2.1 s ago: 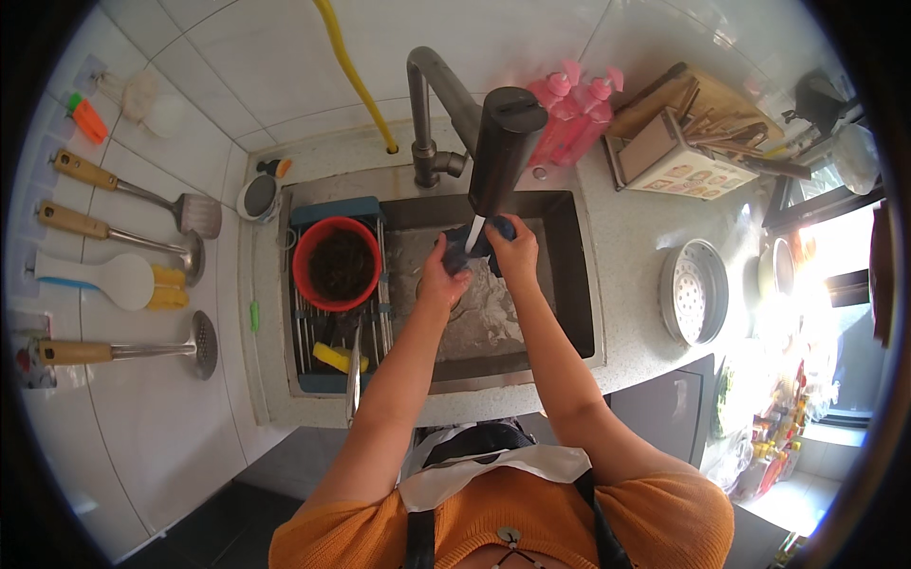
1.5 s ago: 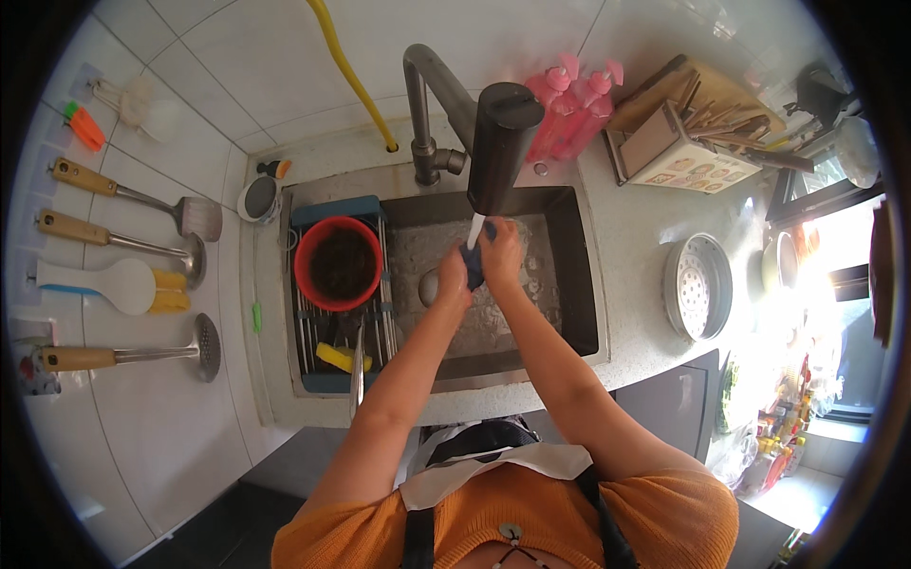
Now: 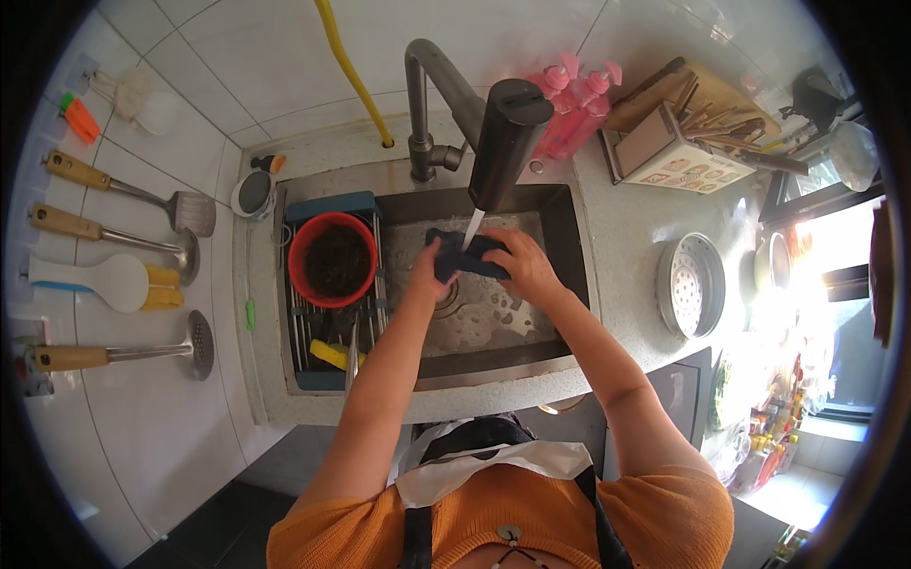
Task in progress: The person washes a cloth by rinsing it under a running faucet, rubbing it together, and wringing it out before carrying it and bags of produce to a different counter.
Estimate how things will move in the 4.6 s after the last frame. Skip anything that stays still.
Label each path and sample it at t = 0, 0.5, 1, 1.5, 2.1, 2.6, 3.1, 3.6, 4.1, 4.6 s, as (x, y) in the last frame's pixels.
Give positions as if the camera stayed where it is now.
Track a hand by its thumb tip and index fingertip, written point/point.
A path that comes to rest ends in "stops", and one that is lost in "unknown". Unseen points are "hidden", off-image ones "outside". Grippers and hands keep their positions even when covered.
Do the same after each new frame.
dark blue cloth: (467, 256) (452, 241) (453, 244) (466, 248) (456, 243) (468, 259) (468, 259) (465, 249) (471, 253) (459, 250)
left hand: (433, 236)/(447, 240) (455, 222)/(459, 215) (429, 219)/(423, 208) (428, 229)/(462, 232) (429, 228)/(453, 223) (452, 223)/(472, 233) (446, 230)/(453, 237) (410, 220)/(438, 221) (425, 222)/(453, 222) (437, 218)/(456, 228)
right hand: (502, 273)/(491, 258) (486, 274)/(484, 249) (485, 245)/(473, 219) (496, 235)/(494, 207) (473, 237)/(470, 222) (453, 259)/(466, 252) (473, 225)/(483, 222) (473, 238)/(476, 218) (482, 222)/(478, 230) (461, 274)/(459, 239)

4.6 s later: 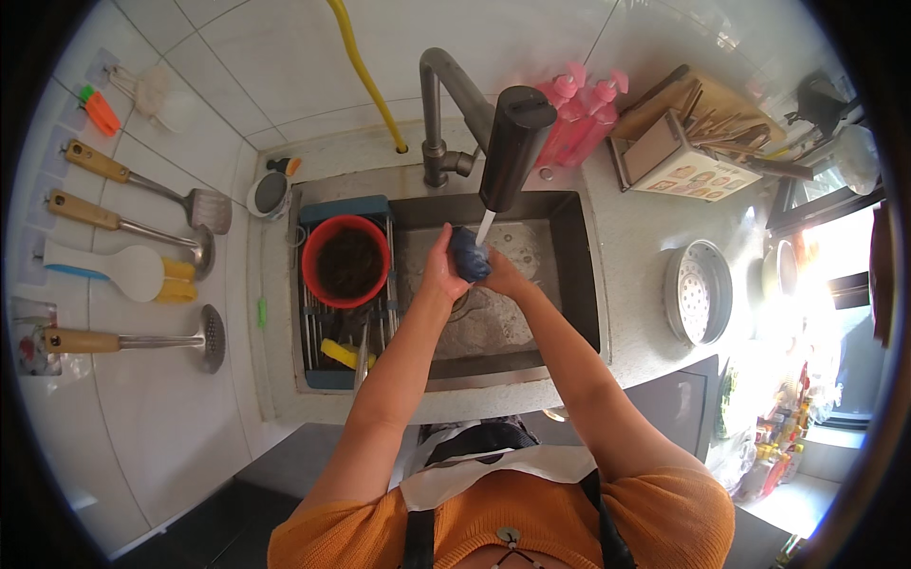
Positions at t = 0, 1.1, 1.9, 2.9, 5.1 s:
dark blue cloth: (468, 255) (459, 255) (487, 259) (465, 255) (464, 256)
left hand: (447, 223)/(466, 233) (450, 219)/(467, 230) (466, 225)/(479, 234) (423, 229)/(439, 232) (447, 226)/(464, 232)
right hand: (470, 279)/(468, 244) (450, 274)/(458, 254) (504, 239)/(505, 228) (488, 272)/(488, 255) (462, 273)/(467, 252)

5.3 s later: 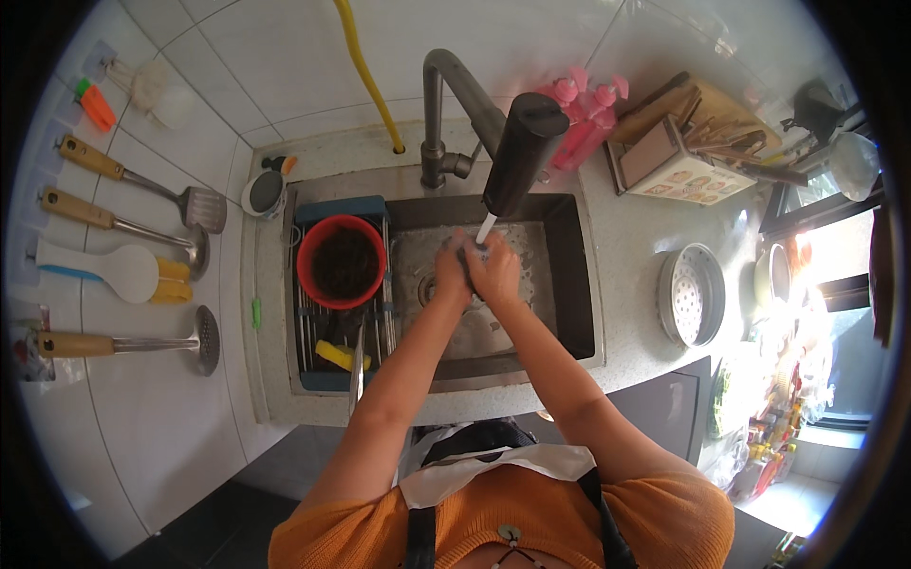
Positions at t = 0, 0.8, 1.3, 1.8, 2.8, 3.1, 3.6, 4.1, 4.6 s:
dark blue cloth: (468, 257) (477, 264) (482, 275) (468, 245) (463, 260) (462, 258) (465, 255) (473, 270) (469, 253)
left hand: (453, 230)/(468, 239) (425, 225)/(445, 232) (431, 241)/(435, 239) (428, 233)/(458, 229) (450, 230)/(469, 237) (453, 229)/(472, 235) (446, 231)/(467, 239) (438, 245)/(448, 247) (452, 221)/(470, 229)
right hand: (469, 244)/(479, 239) (487, 243)/(479, 242) (488, 267)/(486, 250) (485, 227)/(479, 208) (455, 272)/(464, 256) (465, 243)/(471, 238) (468, 244)/(473, 242) (479, 259)/(479, 245) (474, 265)/(480, 247)

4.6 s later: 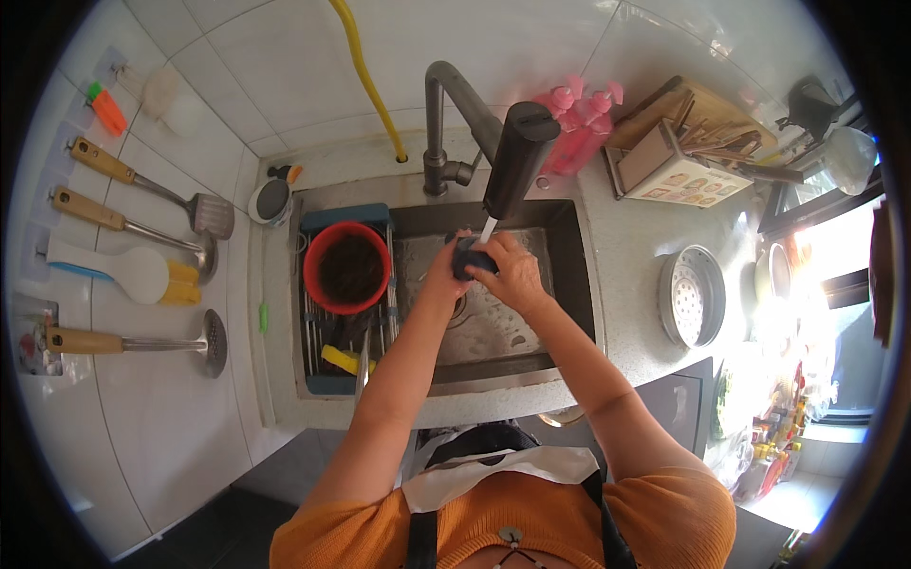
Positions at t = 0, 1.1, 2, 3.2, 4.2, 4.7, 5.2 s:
dark blue cloth: (471, 259) (470, 264) (466, 239) (488, 261) (469, 263) (475, 246) (480, 267)
left hand: (454, 228)/(472, 235) (446, 226)/(466, 238) (472, 263)/(461, 241) (471, 244)/(475, 233) (454, 248)/(475, 254) (463, 222)/(469, 220) (509, 242)/(499, 245)
right hand: (475, 270)/(481, 252) (478, 232)/(475, 233) (495, 234)/(499, 215) (481, 270)/(486, 262) (472, 228)/(475, 227) (486, 230)/(483, 225) (505, 244)/(489, 246)

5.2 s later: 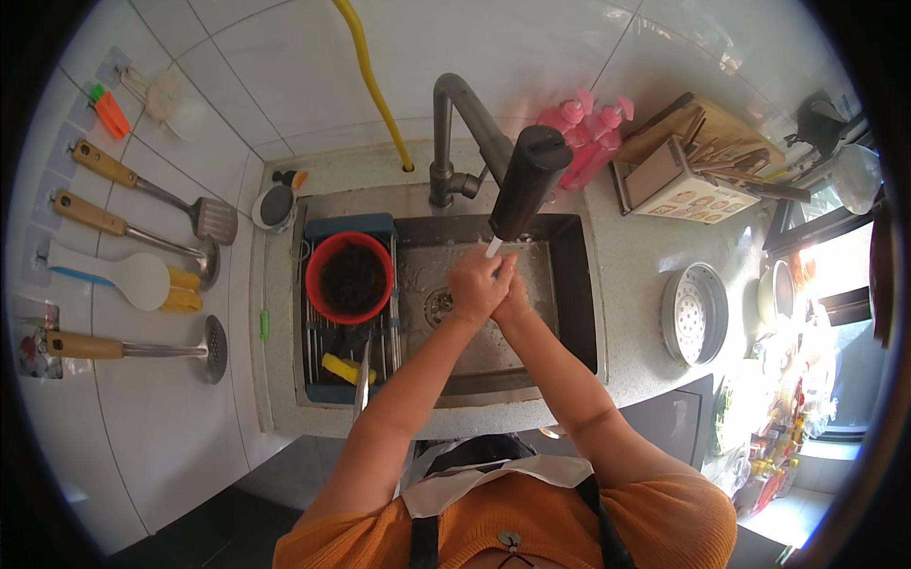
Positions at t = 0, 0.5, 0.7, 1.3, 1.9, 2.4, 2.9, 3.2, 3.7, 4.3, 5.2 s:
dark blue cloth: (481, 282) (485, 306) (493, 319) (510, 297) (492, 330) (492, 304) (469, 314) (432, 288) (412, 303) (426, 313) (465, 337)
left hand: (511, 257)/(501, 260) (456, 268)/(482, 278) (486, 303)/(511, 303) (500, 313)/(495, 294) (509, 342)/(507, 342) (475, 307)/(478, 296) (452, 305)/(455, 295) (432, 307)/(415, 286) (428, 317)/(405, 297) (436, 335)/(418, 317) (481, 349)/(475, 336)
right hand: (507, 258)/(491, 259) (500, 256)/(496, 267) (483, 263)/(480, 267) (526, 260)/(521, 253) (516, 307)/(504, 294) (494, 318)/(500, 305) (471, 330)/(474, 324) (481, 262)/(475, 270) (487, 212)/(497, 185) (490, 281)/(486, 252) (599, 430)/(608, 413)

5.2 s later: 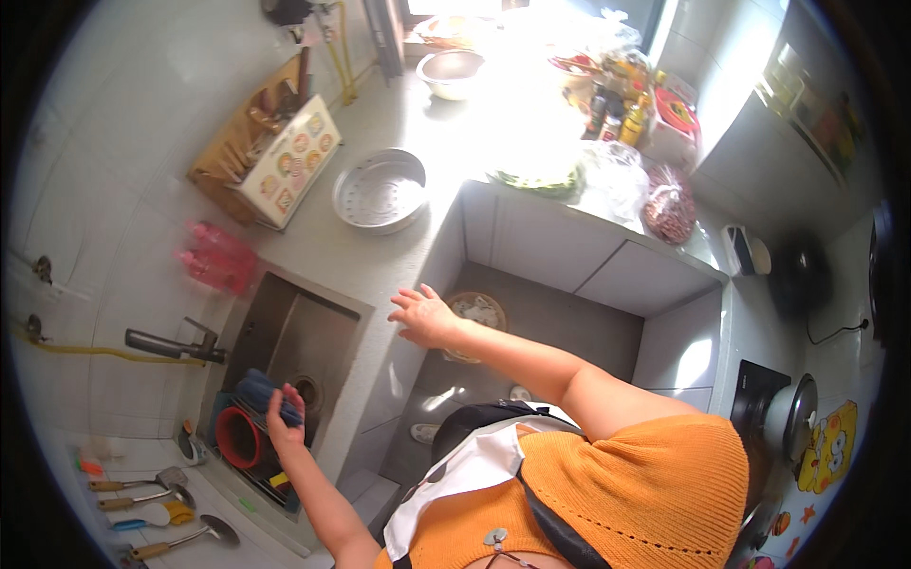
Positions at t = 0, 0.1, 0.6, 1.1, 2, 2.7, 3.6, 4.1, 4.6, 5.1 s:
dark blue cloth: (268, 395) (277, 398) (366, 315) (407, 259) (559, 176) (599, 171) (629, 156) (679, 214) (678, 201) (665, 159)
large translucent plastic bag: (613, 178) (613, 178) (613, 178) (613, 178) (626, 174) (668, 175) (705, 123) stops
small clear plastic wrapper: hidden (697, 242) (697, 242) (697, 242) (697, 242) (697, 242) (697, 242) (697, 242) (688, 249) (669, 233)
left hand: (279, 392)/(278, 389) (279, 382)/(281, 382) (379, 310)/(377, 310) (417, 256)/(414, 260) (559, 175)/(561, 175) (605, 179)/(595, 171) (638, 159)/(628, 157) (679, 220)/(672, 207) (671, 207)/(670, 195) (667, 163)/(666, 154)
right hand: (405, 333)/(397, 318) (438, 319)/(432, 308) (578, 257)/(570, 249) (590, 224)/(585, 215) (625, 179)/(631, 161) (642, 199)/(640, 189) (664, 207)/(673, 187) (697, 232)/(697, 222) (697, 252)/(706, 248) (689, 240)/(692, 244)

